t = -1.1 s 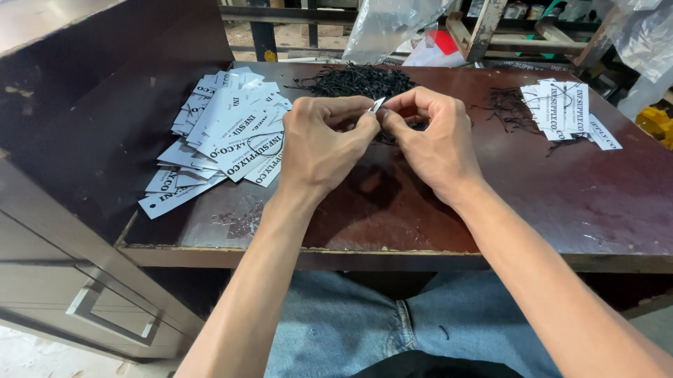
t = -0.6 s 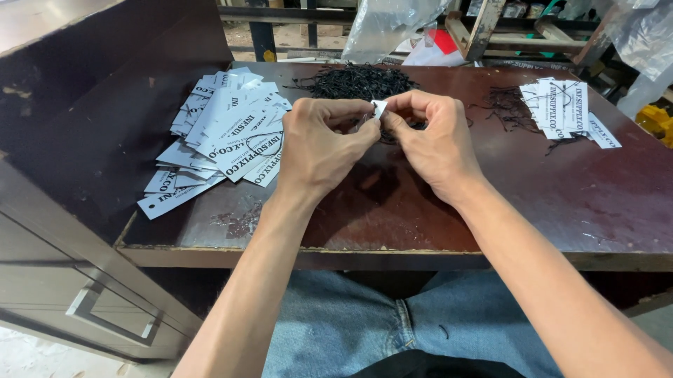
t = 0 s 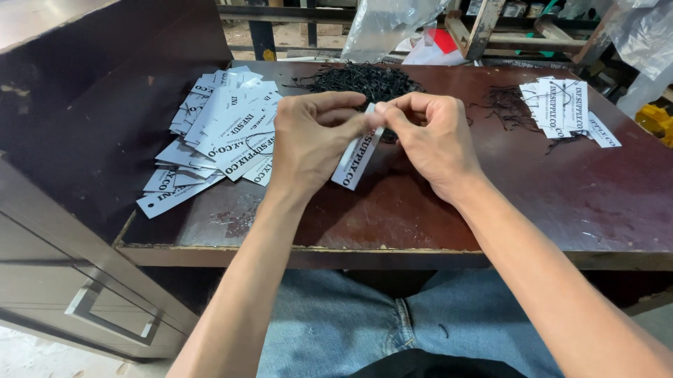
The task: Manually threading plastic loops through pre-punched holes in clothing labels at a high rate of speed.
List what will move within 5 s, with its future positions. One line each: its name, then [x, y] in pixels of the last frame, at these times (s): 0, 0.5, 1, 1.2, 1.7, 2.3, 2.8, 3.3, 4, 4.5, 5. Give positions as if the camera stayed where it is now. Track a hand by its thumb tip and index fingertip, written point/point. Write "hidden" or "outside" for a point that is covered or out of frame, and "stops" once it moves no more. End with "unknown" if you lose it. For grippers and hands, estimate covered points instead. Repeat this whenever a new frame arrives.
white printed clothing label: [357, 149] [373, 153] [345, 105] [322, 95] [299, 85] [337, 105] [563, 70] [558, 101] stops
thin black string loop: hidden [355, 144] [304, 146] [291, 128] [284, 125] [301, 156] hidden hidden hidden hidden hidden
left hand: [381, 119]/[368, 97] [364, 118]/[367, 109] [313, 84]/[309, 78] [284, 80]/[280, 75] [260, 80]/[258, 77] [308, 83]/[302, 76] [304, 89]/[311, 92] [324, 109]/[339, 121] [310, 123]/[319, 121] [336, 128]/[345, 108] [332, 127]/[343, 115]
right hand: [373, 103]/[369, 113] [384, 106]/[369, 110] [393, 105]/[378, 102] [399, 102]/[382, 100] [410, 108]/[397, 106] [365, 130]/[357, 126] [586, 101]/[580, 107] [559, 100]/[563, 101] [348, 133]/[339, 130] [341, 116]/[346, 118] [344, 112]/[345, 116]

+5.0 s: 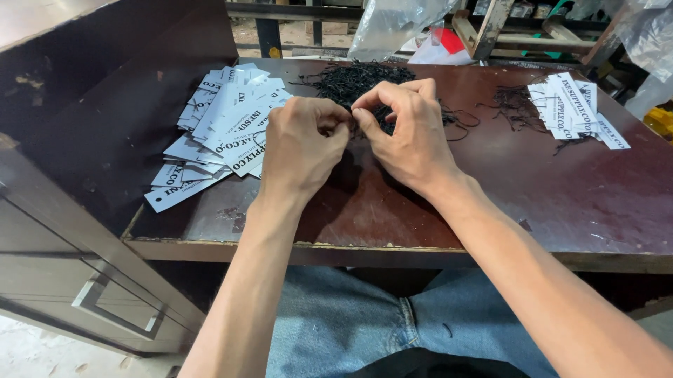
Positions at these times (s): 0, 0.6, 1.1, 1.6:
thin black string loop: [352, 122] [345, 121] [352, 124] [285, 118]
left hand: [341, 125]/[352, 113] [348, 113]/[356, 109] [359, 118]/[359, 116] [301, 103]/[294, 103]
right hand: [354, 110]/[355, 114] [344, 110]/[345, 95] [351, 129]/[347, 124] [365, 124]/[361, 125]

